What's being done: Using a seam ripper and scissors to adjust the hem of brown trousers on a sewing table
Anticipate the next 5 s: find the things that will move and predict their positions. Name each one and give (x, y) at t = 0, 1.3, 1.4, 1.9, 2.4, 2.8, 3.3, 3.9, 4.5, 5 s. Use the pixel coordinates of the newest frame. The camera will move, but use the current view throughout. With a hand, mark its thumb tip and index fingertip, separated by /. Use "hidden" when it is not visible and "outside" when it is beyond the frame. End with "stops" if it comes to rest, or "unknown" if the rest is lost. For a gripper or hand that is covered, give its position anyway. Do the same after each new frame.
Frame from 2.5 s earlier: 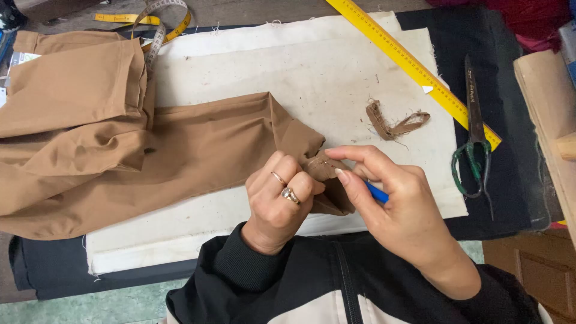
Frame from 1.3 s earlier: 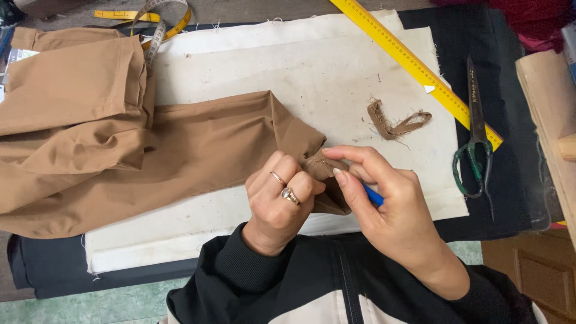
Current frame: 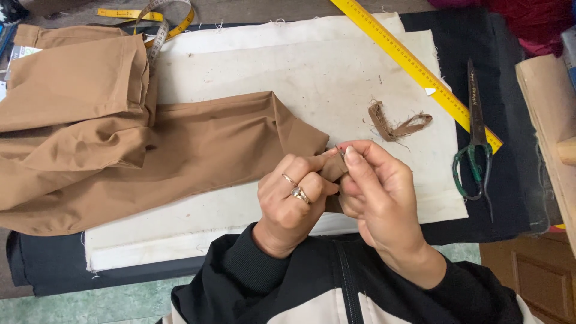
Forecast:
blue-handled seam ripper: hidden (380, 197) (381, 197) (385, 192) (383, 181) (425, 121) (390, 161) (386, 168) (394, 208) (384, 207)
left hand: (322, 168)/(325, 190) (321, 170)/(325, 184) (321, 170)/(325, 184) (321, 168)/(322, 186) (329, 174)/(327, 190) (319, 165)/(320, 185) (326, 157)/(326, 157) (331, 154)/(330, 180) (318, 169)/(321, 191) (324, 171)/(317, 200)
right hand: (352, 153)/(337, 157) (348, 184)/(336, 163) (349, 184)/(335, 165) (354, 169)/(341, 160) (347, 178)/(349, 162) (408, 113)/(411, 112) (369, 161)/(360, 149) (362, 160)/(357, 126) (366, 187)/(344, 163) (353, 188)/(337, 167)

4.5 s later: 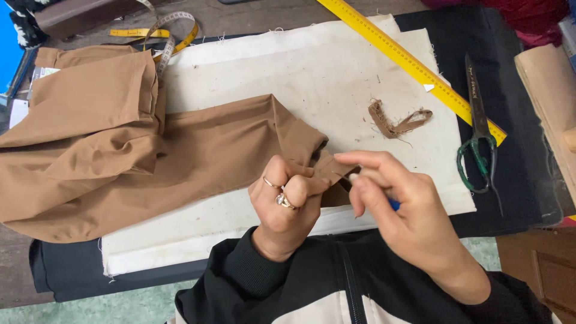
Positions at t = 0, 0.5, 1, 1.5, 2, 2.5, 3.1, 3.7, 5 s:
blue-handled seam ripper: (387, 199) (377, 199) (397, 171) (416, 144) (376, 190) (384, 186) (374, 191) (377, 191) (376, 187)
left hand: (314, 166)/(317, 187) (319, 167)/(313, 196) (317, 167)/(317, 194) (299, 164)/(309, 189) (307, 165)/(312, 189) (305, 163)/(306, 191) (314, 165)/(305, 191) (308, 164)/(303, 193) (310, 164)/(301, 193)
right hand: (359, 180)/(338, 159) (347, 182)/(331, 163) (370, 152)/(358, 141) (389, 132)/(385, 135) (346, 178)/(329, 158) (353, 166)/(336, 155) (345, 178)/(327, 160) (346, 177)/(332, 159) (348, 174)/(332, 159)

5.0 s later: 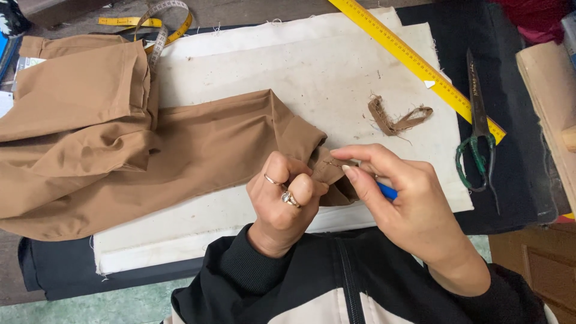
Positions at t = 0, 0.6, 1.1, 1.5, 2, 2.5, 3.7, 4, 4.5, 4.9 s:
blue-handled seam ripper: (380, 186) (404, 176) (379, 184) (379, 182) (384, 184) (387, 179) (397, 178) (385, 182) (380, 181) (385, 183)
right hand: (350, 173)/(334, 157) (373, 148)/(359, 141) (350, 171)/(334, 157) (348, 164)/(337, 158) (353, 172)/(339, 157) (352, 156)/(348, 153) (362, 151)/(354, 151) (351, 169)/(336, 160) stops

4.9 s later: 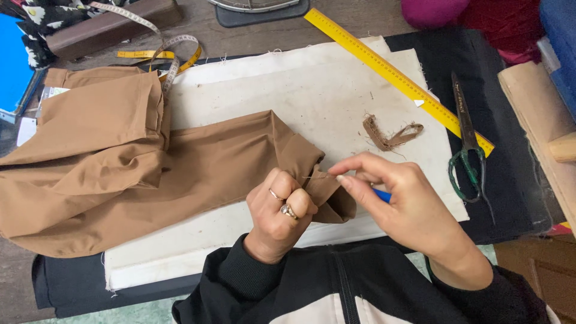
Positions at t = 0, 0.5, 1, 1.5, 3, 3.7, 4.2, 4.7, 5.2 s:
blue-handled seam ripper: (376, 193) (370, 188) (376, 194) (403, 171) (378, 193) (392, 186) (379, 195) stops
left hand: (304, 182)/(300, 207) (303, 180)/(301, 211) (299, 185)/(297, 211) (296, 184)/(291, 213) (295, 191)/(288, 209) (284, 191)/(282, 212) stops
right hand: (343, 182)/(330, 175) (337, 174)/(331, 173) (341, 182)/(330, 181) (369, 145)/(360, 141) (344, 186)/(332, 182) (351, 173)/(341, 170) (344, 187)/(330, 187) stops

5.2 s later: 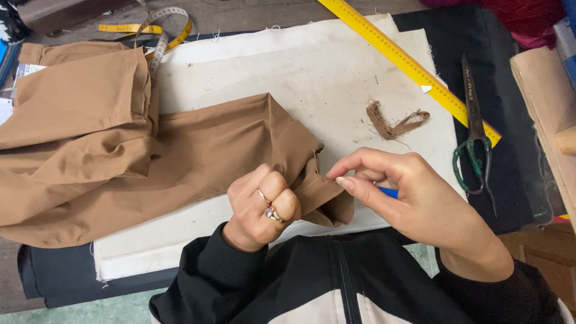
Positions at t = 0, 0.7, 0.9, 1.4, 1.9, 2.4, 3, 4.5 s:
brown trousers: (158, 154) (157, 154) (154, 155) (128, 161) (115, 161) (141, 150) (150, 145) (145, 172)
blue-handled seam ripper: (383, 191) (375, 168) (360, 182) (375, 166) (372, 90) (366, 89) (392, 151) (404, 179)
left hand: (283, 187)/(277, 209) (272, 170)/(272, 199) (290, 151)/(287, 179) (300, 146)/(285, 165) (258, 122)/(256, 128) (289, 122)/(293, 141) (310, 129)/(315, 154) (325, 141)/(324, 168)
right hand: (343, 183)/(330, 182) (339, 170)/(340, 155) (330, 183)/(320, 155) (344, 155)/(330, 143) (338, 83)/(329, 64) (340, 98)/(328, 87) (356, 141)/(331, 125) (364, 153)/(345, 142)

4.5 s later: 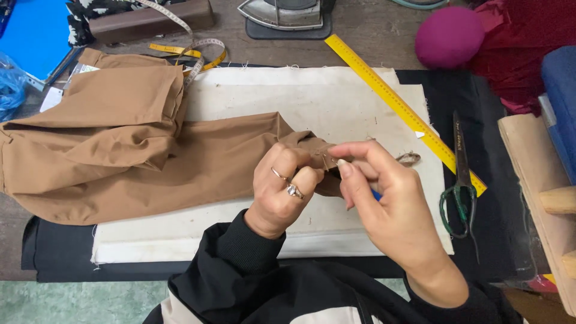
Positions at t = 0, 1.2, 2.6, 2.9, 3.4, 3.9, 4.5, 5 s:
brown trousers: (171, 153) (177, 146) (178, 145) stops
blue-handled seam ripper: (373, 193) (370, 180) (369, 176) (372, 170) (372, 172) (372, 174) (372, 173) (369, 169)
left hand: (315, 154)/(311, 176) (323, 156)/(314, 174) (321, 153)/(314, 171) (320, 147)/(316, 167) (322, 144)/(316, 166) (318, 147)/(312, 169) (316, 147)/(310, 169) (313, 148)/(307, 176)
right hand: (344, 166)/(331, 157) (341, 163)/(334, 151) (340, 160)/(334, 149) (342, 143)/(337, 140) (353, 139)/(346, 133) (340, 153)/(333, 144) (341, 153)/(333, 147) (337, 148)/(334, 146)

